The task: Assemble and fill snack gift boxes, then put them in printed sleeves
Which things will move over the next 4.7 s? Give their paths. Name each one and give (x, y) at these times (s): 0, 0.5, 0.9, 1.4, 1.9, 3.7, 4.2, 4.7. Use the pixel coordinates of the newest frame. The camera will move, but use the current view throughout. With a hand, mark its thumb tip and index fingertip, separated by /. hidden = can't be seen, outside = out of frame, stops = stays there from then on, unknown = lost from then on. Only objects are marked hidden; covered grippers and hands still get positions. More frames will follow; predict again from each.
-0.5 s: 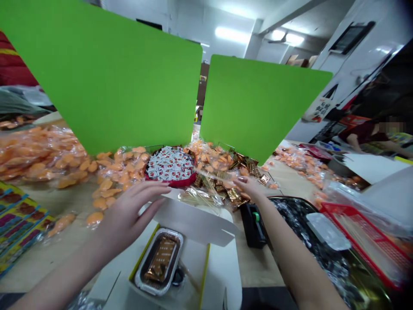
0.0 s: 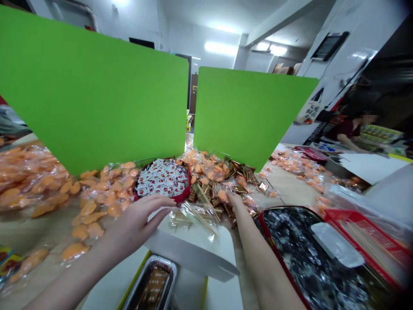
wrapped orange snack: (223, 196) (286, 283) (210, 294) (150, 303) outside stops
wrapped orange snack: hidden (318, 279) (240, 287) (189, 293) stops
wrapped orange snack: (75, 251) (75, 251) (75, 251) (75, 251) (62, 271) hidden hidden hidden
white and red sachet: hidden hidden hidden hidden hidden (140, 183) (144, 230) outside
left hand: (170, 208)/(176, 206) outside/(200, 305) outside/(149, 282) outside (77, 269)/(83, 256) (142, 183)/(140, 187) unknown
right hand: (226, 187)/(226, 188) (279, 274)/(274, 259) outside/(189, 287) outside outside (184, 179)/(186, 175) (186, 179)/(185, 177) (210, 276)/(201, 261)

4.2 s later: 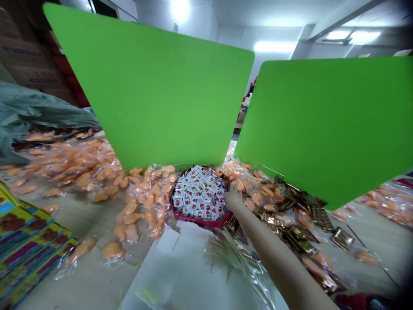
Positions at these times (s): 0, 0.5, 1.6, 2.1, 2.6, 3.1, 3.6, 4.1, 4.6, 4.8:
white and red sachet: (176, 267) outside outside hidden hidden hidden hidden hidden hidden hidden
right hand: (226, 199)/(224, 195) outside outside unknown

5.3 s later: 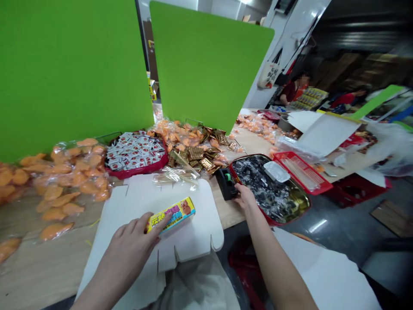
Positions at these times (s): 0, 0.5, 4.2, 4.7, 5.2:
yellow printed snack box: hidden hidden (136, 198) (165, 219) (171, 234)
left hand: (147, 234)/(168, 216) (153, 240)/(165, 222) (128, 209)/(128, 196) (139, 198)/(137, 200) (150, 202)/(147, 197)
right hand: (235, 183)/(234, 186) (237, 201)/(234, 207) unknown

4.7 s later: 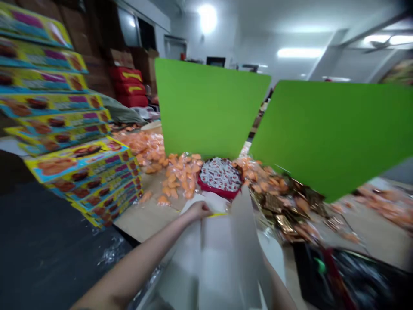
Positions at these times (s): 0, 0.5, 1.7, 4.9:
yellow printed snack box: (226, 254) (229, 276) (235, 285) (223, 255)
left hand: (215, 216)/(211, 216) (219, 226)/(218, 220) outside/(214, 302) outside/(281, 280)

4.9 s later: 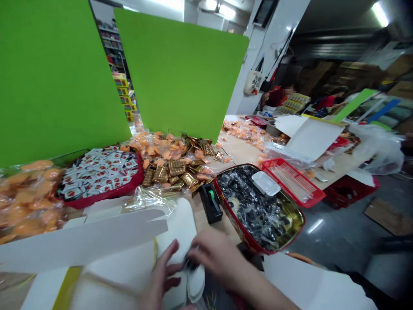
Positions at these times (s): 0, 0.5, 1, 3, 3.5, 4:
small foil tray: (266, 183) (266, 182) (147, 294) (99, 294) stops
wrapped orange snack: hidden hidden hidden (212, 157) (148, 268) (100, 298)
wrapped orange snack: hidden hidden hidden (213, 150) (187, 231) (133, 286)
wrapped round black piece: (191, 263) hidden hidden (130, 292) hidden hidden
left hand: (177, 294)/(171, 248) (138, 280)/(139, 268) outside unknown
right hand: (197, 241)/(199, 241) (259, 188)/(260, 191) (175, 223)/(170, 223) (213, 158)/(214, 162) (193, 243)/(199, 247) (145, 269)/(129, 272)

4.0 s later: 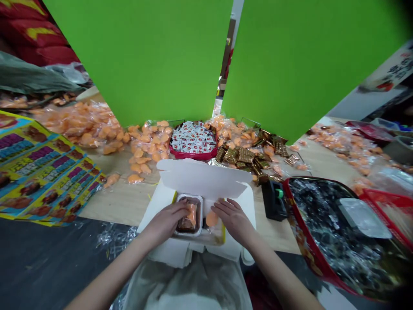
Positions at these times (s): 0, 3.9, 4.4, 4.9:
white and red sachet: hidden hidden (178, 131) (132, 190)
left hand: (179, 216)/(190, 214) (188, 140)/(189, 143) (182, 131)/(182, 137) (128, 189)/(123, 186)

